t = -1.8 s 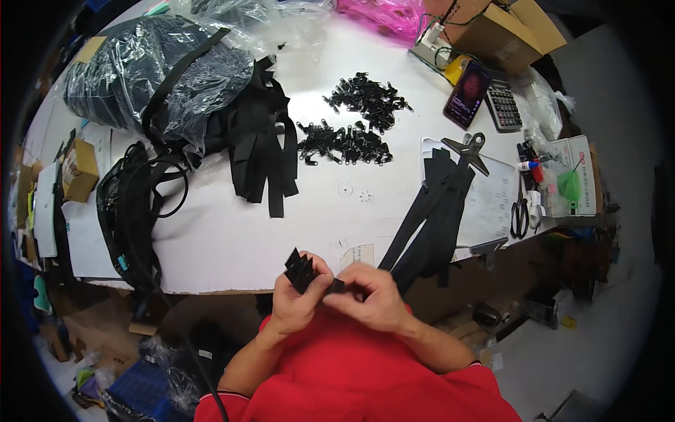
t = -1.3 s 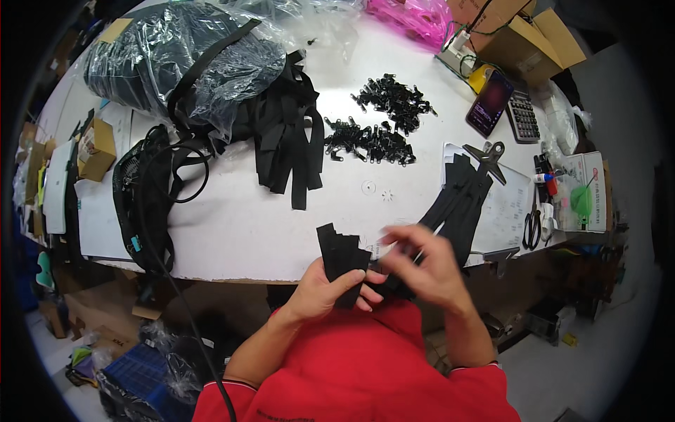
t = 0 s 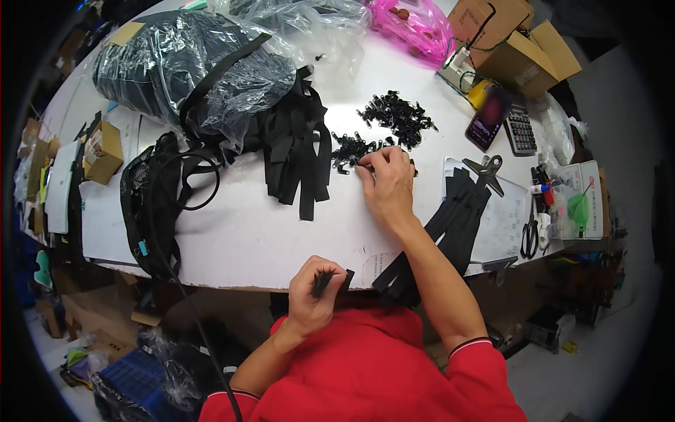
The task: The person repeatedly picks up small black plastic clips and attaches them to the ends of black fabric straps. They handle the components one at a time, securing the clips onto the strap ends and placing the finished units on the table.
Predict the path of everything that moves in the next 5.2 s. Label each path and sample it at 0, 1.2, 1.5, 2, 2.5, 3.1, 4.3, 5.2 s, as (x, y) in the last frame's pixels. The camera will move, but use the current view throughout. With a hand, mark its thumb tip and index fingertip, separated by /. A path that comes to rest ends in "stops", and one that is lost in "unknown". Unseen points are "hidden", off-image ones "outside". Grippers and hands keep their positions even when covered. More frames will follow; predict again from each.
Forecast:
bundle of black fabric straps: (322, 282) (342, 291) (345, 294) (344, 294) (331, 293) (320, 274) (332, 285) (349, 303)
black fabric strap: (347, 281) (367, 289) (366, 288) (366, 290) (360, 283) stops
small black plastic clip: hidden (377, 279) (375, 281) (369, 279) (364, 276) (371, 278) (366, 275) (364, 280)
left hand: (341, 278)/(338, 273) (365, 286)/(361, 275) (358, 290)/(360, 276) (358, 286)/(356, 276) (352, 276)/(359, 269) (352, 277)/(357, 269) (354, 277)/(362, 269) (354, 285)/(355, 273)
right hand: (370, 166)/(371, 158) (381, 285)/(382, 273) (380, 284)/(381, 274) (379, 287)/(375, 280) (362, 283)/(362, 275) (369, 284)/(371, 281) (364, 282)/(368, 278) (357, 285)/(363, 280)

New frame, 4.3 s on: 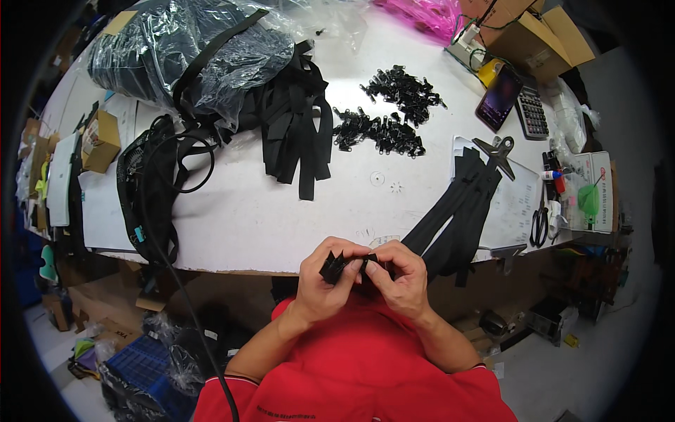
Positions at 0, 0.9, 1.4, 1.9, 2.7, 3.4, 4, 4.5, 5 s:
bundle of black fabric straps: (333, 269) (350, 288) (326, 242) (343, 267) (349, 281) (317, 268) (327, 265) (338, 265) (342, 270)
black fabric strap: (360, 270) (362, 271) (357, 277) (436, 219) (436, 219) hidden hidden hidden hidden
black fabric strap: hidden hidden hidden (364, 247) (363, 271) (349, 265) (361, 273) (366, 272) (367, 272)
small black plastic clip: hidden hidden hidden hidden hidden (396, 169) (369, 257) (372, 257) (374, 259)
left hand: (357, 260)/(365, 251) (356, 268)/(358, 256) (354, 257)/(359, 255) (374, 270)/(349, 260) (347, 258)/(348, 254) (344, 259)/(346, 252) (359, 263)/(355, 252) (362, 262)/(358, 252) (365, 265)/(359, 253)
right hand: (367, 265)/(372, 261) (359, 269)/(366, 264) (352, 295)/(361, 286) (397, 260)/(390, 246) (361, 258)/(358, 244) (398, 163)/(392, 159) (377, 262)/(376, 250) stops

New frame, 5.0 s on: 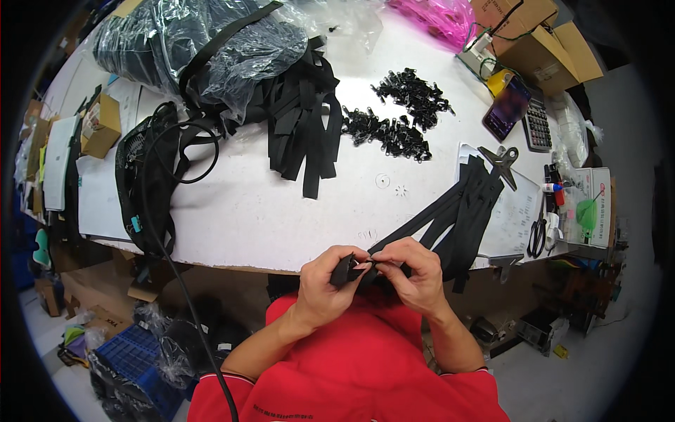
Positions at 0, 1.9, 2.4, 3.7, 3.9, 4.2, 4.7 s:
bundle of black fabric straps: (343, 271) (338, 273) (337, 271) (330, 274) (330, 278) (324, 276) (321, 255)
black fabric strap: (368, 274) (360, 274) (361, 274) (355, 272) (353, 271) (353, 266) (358, 279)
small black plastic clip: (376, 262) (370, 262) (369, 264) (363, 261) (360, 262) (359, 262) hidden
left hand: (366, 267)/(361, 255) (355, 265)/(363, 254) (356, 265)/(368, 257) (345, 264)/(355, 255) (342, 266)/(353, 256) (344, 263)/(348, 251) (352, 270)/(353, 266)
right hand: (379, 265)/(378, 255) (371, 268)/(370, 263) (371, 272)/(368, 268) (358, 268)/(359, 270) (358, 269)/(361, 269) (362, 268)/(364, 260) (364, 276)/(369, 268)

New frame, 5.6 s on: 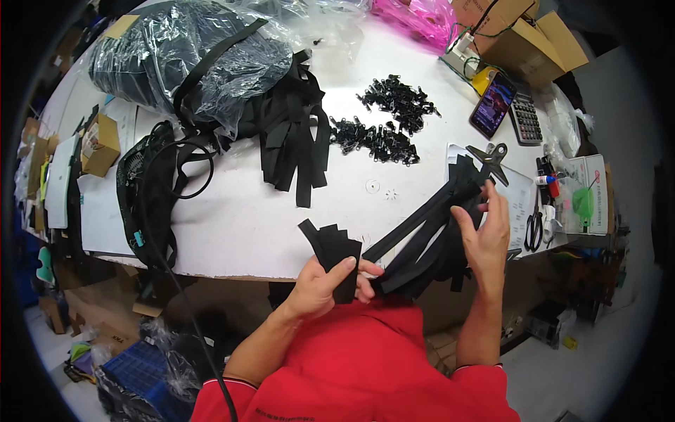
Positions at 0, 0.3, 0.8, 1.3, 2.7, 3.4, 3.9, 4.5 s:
bundle of black fabric straps: (335, 251) (342, 279) (341, 288) (315, 277) (319, 278) (320, 272) (318, 273) (313, 281)
black fabric strap: hidden (360, 256) (361, 279) (346, 271) stops
small black plastic clip: hidden hidden hidden (344, 149) (356, 263) (356, 265) (354, 262) (347, 269)
left hand: (350, 258)/(366, 252) (369, 281)/(349, 269) (353, 273)/(357, 262) (342, 266)/(342, 262) (344, 267)/(345, 256) (342, 268)/(352, 259) (341, 265)/(348, 257) (338, 269)/(338, 264)
right hand: (459, 211)/(473, 192) (381, 265)/(375, 248) (367, 274)/(367, 257) (347, 153)/(351, 148) (361, 265)/(364, 257) (357, 271)/(357, 268) (351, 270)/(355, 267) (351, 268)/(354, 264)

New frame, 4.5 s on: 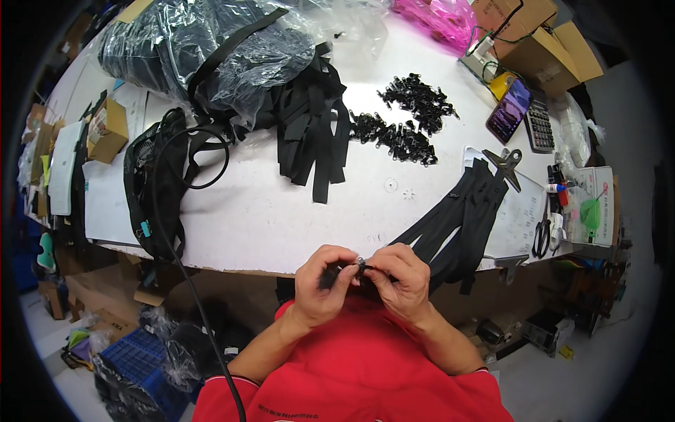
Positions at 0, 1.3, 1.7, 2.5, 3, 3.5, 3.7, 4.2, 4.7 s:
bundle of black fabric straps: (328, 277) (345, 273) (312, 260) (304, 268) (337, 269) (352, 266) (355, 270) stops
black fabric strap: hidden (373, 261) (371, 263) (350, 269) (364, 267) (379, 265) (383, 270) (379, 274) (377, 275)
small black plastic clip: hidden hidden hidden (376, 139) (424, 191) (410, 244) (394, 264) (393, 267) (387, 274)
left hand: (353, 267)/(354, 262) (369, 271)/(361, 260) (351, 261)/(352, 257) (343, 265)/(340, 260) (356, 264)/(357, 257) (380, 270)/(379, 259) (384, 270)/(381, 259) (383, 273)/(377, 260) (369, 268)/(378, 253)
right hand: (366, 266)/(370, 262) (394, 256)/(386, 244) (393, 258)/(391, 242) (378, 144)/(377, 136) (432, 186)/(424, 178) (415, 248)/(412, 223) (401, 269)/(411, 245) (393, 275)/(405, 247) (390, 279)/(399, 271)

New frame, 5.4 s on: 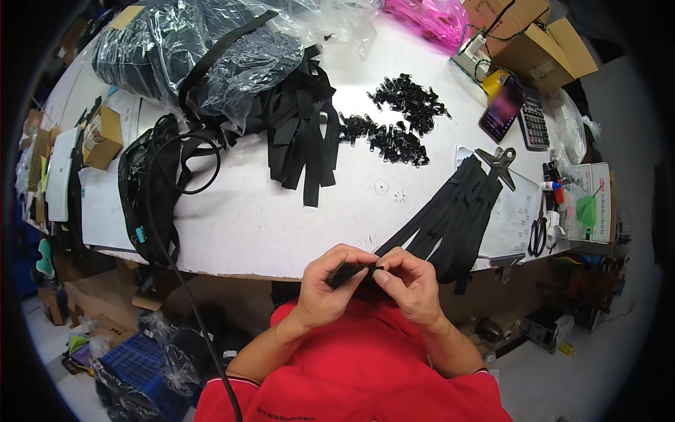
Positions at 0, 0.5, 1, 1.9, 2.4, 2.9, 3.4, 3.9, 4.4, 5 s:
bundle of black fabric straps: (342, 275) (343, 276) (350, 286) (336, 245) (346, 272) (343, 281) (327, 267) (316, 266) (337, 268) (350, 264)
black fabric strap: (368, 274) (367, 271) (366, 274) (407, 264) hidden hidden hidden hidden hidden hidden
black fabric strap: hidden hidden hidden hidden (369, 259) (367, 275) (351, 269) (348, 270) (359, 274) (375, 277)
small black plastic clip: hidden hidden hidden hidden hidden hidden (386, 151) (396, 169) (398, 239) (386, 263)
left hand: (362, 272)/(371, 261) (358, 274)/(370, 256) (359, 272)/(366, 260) (339, 240)/(365, 245) (366, 269)/(365, 257) (362, 274)/(367, 262) (345, 266)/(343, 262) (345, 263)/(344, 261) (360, 263)/(364, 256) (374, 270)/(372, 257)
right hand: (377, 275)/(377, 273) (369, 272)/(372, 269) (364, 277)/(367, 273) (395, 275)/(402, 272) (377, 267)/(379, 250) (377, 268)/(378, 256) (388, 148)/(393, 145) (401, 166)/(400, 163) (406, 239)/(390, 229) (399, 264)/(393, 256)

